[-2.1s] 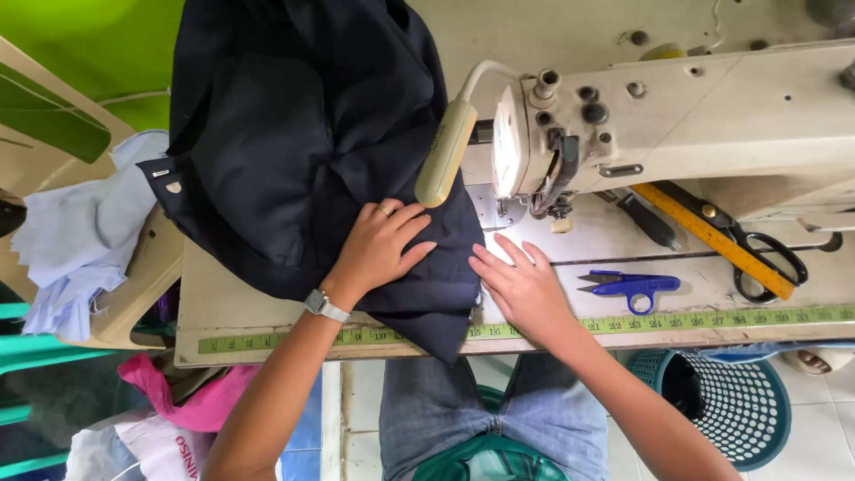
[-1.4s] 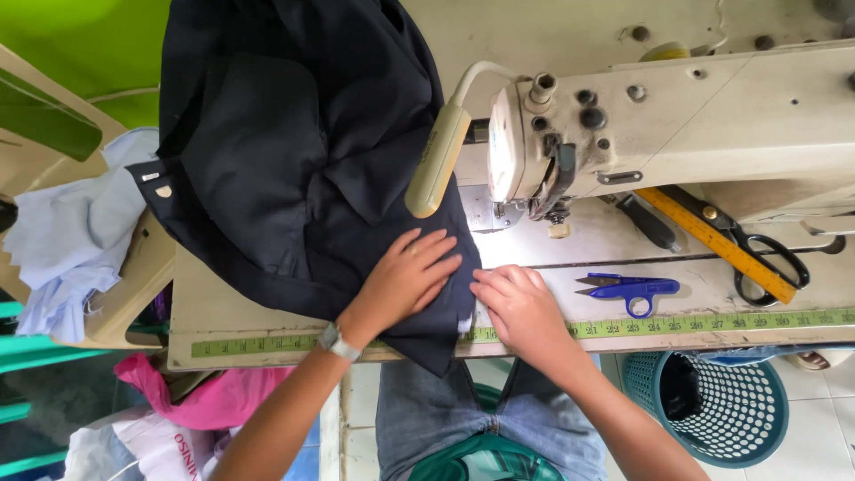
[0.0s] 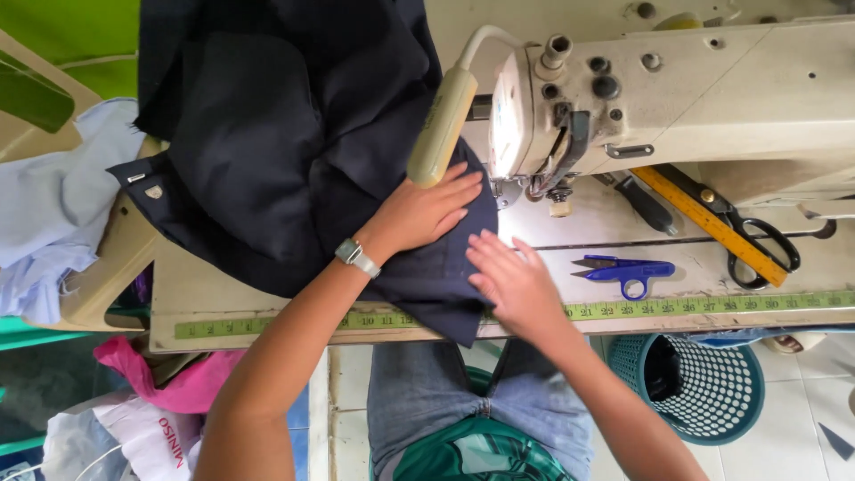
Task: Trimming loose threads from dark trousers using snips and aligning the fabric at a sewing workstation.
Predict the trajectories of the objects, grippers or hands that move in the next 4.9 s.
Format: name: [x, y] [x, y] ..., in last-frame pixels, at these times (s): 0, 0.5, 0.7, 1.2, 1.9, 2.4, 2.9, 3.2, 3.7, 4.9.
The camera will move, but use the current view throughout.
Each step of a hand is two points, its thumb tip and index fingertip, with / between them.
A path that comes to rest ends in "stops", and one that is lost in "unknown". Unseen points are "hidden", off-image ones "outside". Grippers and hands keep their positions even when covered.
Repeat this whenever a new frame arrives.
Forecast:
dark navy trousers: [310, 144] [332, 117] [331, 121] [341, 121] [352, 120] [350, 124] [351, 129] [350, 131] [350, 127] [350, 139]
left hand: [461, 210]/[480, 190] [489, 173]/[506, 158] [487, 174]/[501, 162] [493, 235]/[489, 213] [482, 239]/[475, 233] [480, 213]/[480, 211] [488, 223]/[488, 217] [486, 230]/[495, 225] [469, 226]/[492, 211] [487, 220]/[490, 213]
right hand: [470, 278]/[465, 250] [506, 240]/[501, 218] [507, 242]/[500, 221] [533, 277]/[506, 268] [504, 258]/[510, 208] [477, 301]/[483, 260] [498, 296]/[500, 274] [475, 303]/[485, 260] stops

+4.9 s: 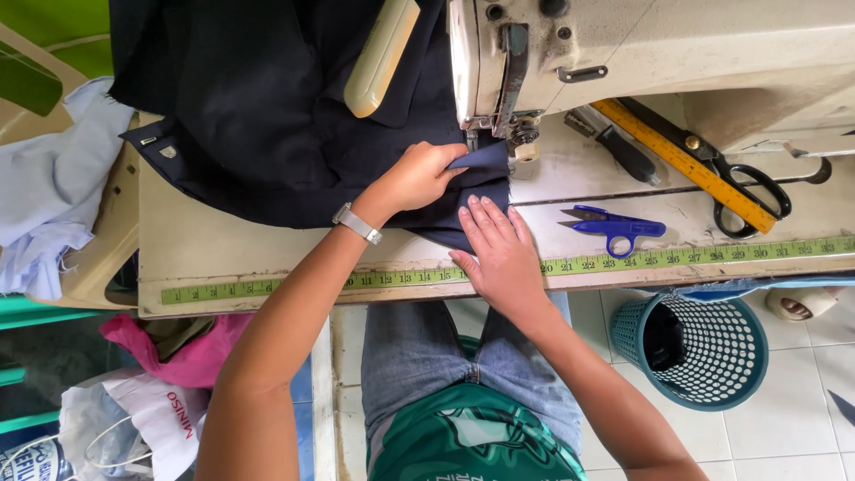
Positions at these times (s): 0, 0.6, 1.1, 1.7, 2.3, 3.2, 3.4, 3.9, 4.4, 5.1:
left hand: [463, 169]/[468, 163] [460, 150]/[463, 157] [467, 151]/[466, 160] [463, 169]/[471, 166] [458, 188]/[467, 177] [467, 204]/[467, 198] [452, 197]/[460, 201] [465, 198]/[466, 195] [467, 195]/[467, 193] [456, 196]/[463, 197]
right hand: [449, 254]/[461, 210] [444, 257]/[454, 210] [444, 251]/[450, 212] [445, 251]/[450, 210] [446, 249]/[451, 209] [503, 153]/[521, 131] [590, 154]/[592, 147] [515, 113]/[515, 110] [506, 107]/[511, 112] [799, 137]/[798, 131]

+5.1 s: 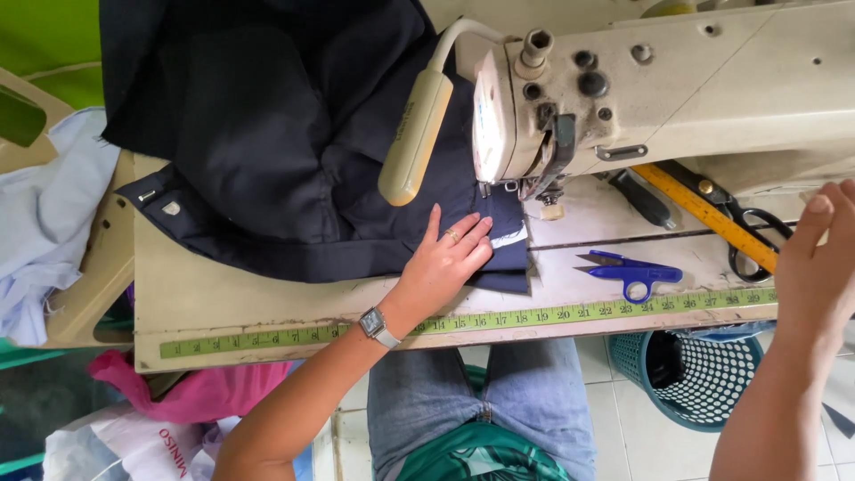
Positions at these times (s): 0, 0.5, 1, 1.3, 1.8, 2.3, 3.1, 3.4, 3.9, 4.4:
left hand: [470, 247]/[479, 250] [469, 248]/[480, 249] [478, 242]/[481, 234] [478, 240]/[481, 229] [477, 219]/[479, 211] [475, 221]/[474, 211] [512, 278]/[506, 258] [495, 268]/[494, 260] [513, 303]/[499, 292] [497, 256]/[492, 255]
right hand: [824, 199]/[820, 190] [749, 210]/[752, 187] [507, 238]/[496, 216] [511, 236]/[500, 218] [522, 221]/[500, 200] [533, 232]/[507, 212] [525, 254]/[544, 236] [526, 266]/[544, 251] [510, 325]/[509, 289] [510, 326]/[509, 289]

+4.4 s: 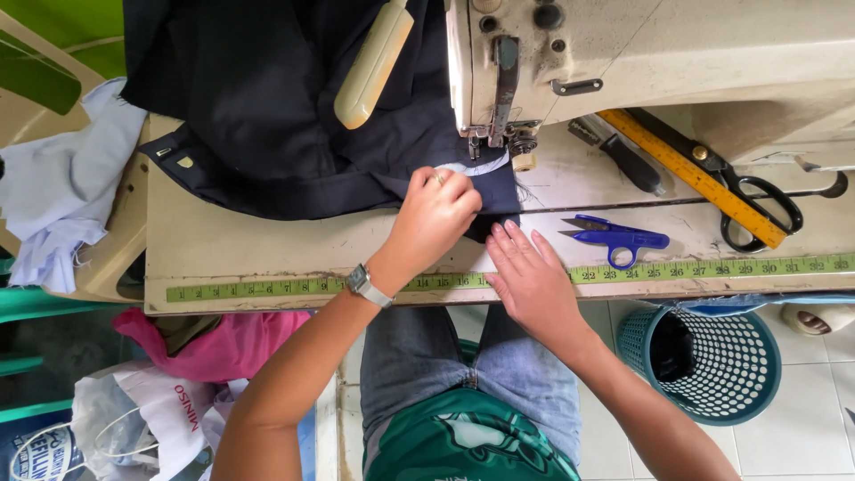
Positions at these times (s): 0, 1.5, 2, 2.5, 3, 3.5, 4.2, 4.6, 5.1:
dark navy trousers: [323, 80] [319, 89] [309, 87] [310, 92] [307, 87] [309, 84] [308, 86] [308, 83] [307, 74]
left hand: [476, 209]/[470, 206] [463, 254]/[475, 235] [454, 249]/[470, 232] [450, 241]/[468, 226] [448, 218]/[464, 205] [450, 218]/[463, 205] [442, 207]/[460, 191] [441, 186]/[458, 171] [440, 167]/[457, 150]
right hand: [484, 276]/[485, 241] [486, 271]/[483, 231] [488, 192]/[477, 163] [498, 187]/[483, 171] [510, 169]/[495, 155] [482, 238]/[474, 206] [483, 217]/[476, 192] [486, 198]/[475, 172] [537, 172]/[531, 153]

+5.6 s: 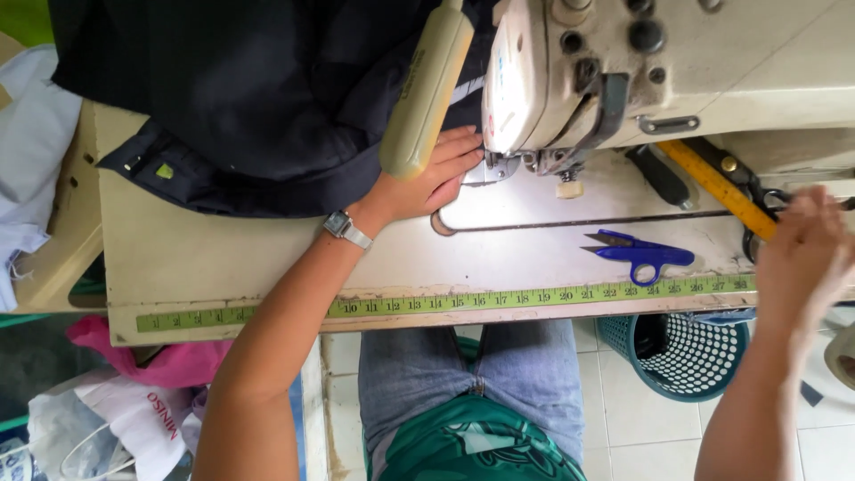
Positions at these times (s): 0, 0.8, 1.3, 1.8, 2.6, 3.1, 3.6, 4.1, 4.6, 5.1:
dark navy trousers: [305, 69] [274, 34] [252, 70] [266, 76] [275, 83] [274, 139] [265, 122] [269, 124] [266, 131] [284, 140]
blue thread snips: [641, 254] [612, 259] [458, 225] [462, 240] [519, 267] [630, 277] stops
left hand: [461, 168]/[485, 155] [442, 106]/[445, 86] [409, 195]/[412, 180] [409, 213]/[413, 204] [420, 246]/[422, 238] [414, 358]/[400, 354] [457, 185]/[454, 165] [499, 125]/[490, 124] [454, 127]/[455, 137] [445, 180]/[476, 166]
right hand: [809, 202]/[798, 193] [581, 265]/[607, 233] [445, 218]/[455, 190] [443, 238]/[462, 201] [505, 264]/[515, 239] [558, 254]/[552, 236] unknown

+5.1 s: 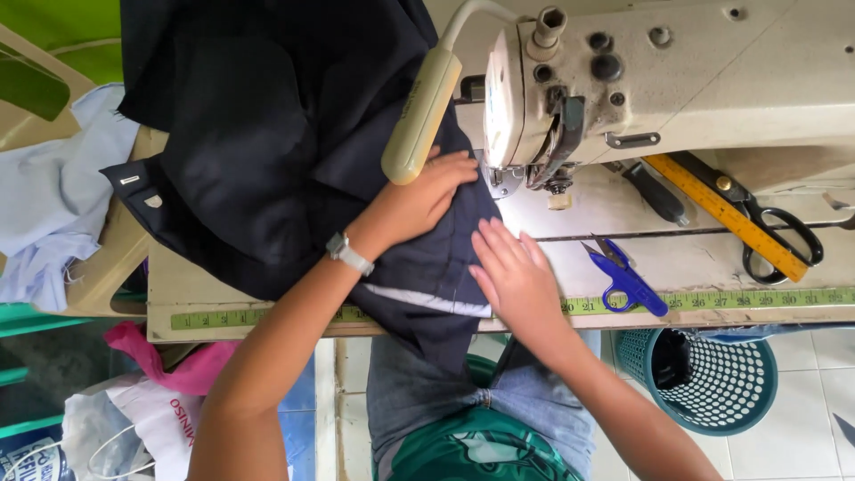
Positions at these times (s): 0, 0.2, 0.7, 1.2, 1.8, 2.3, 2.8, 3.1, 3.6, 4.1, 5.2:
dark navy trousers: [310, 155] [312, 177] [310, 186] [321, 172] [328, 153] [331, 141] [327, 148] stops
blue thread snips: [625, 279] [625, 279] [625, 279] [625, 279] [625, 279] [625, 279] [625, 279] [625, 279] [625, 279] [625, 279] [574, 247]
left hand: [450, 190]/[477, 177] [456, 234]/[470, 227] [450, 258]/[459, 254] [459, 194]/[486, 171] [470, 162]/[493, 136] [472, 141]/[474, 146] [486, 228]/[497, 206] [488, 223]/[499, 202] [489, 222]/[500, 203] [489, 226]/[500, 209] [490, 262]/[503, 234]
right hand: [471, 269]/[472, 234] [477, 292]/[476, 269] [512, 252]/[504, 233] [489, 244]/[490, 211] [515, 206]/[525, 204] [530, 185]/[537, 183] [562, 202]/[566, 201] [563, 170]/[568, 167] [608, 178]/[613, 175] [804, 205]/[785, 206] [556, 249]/[580, 224]

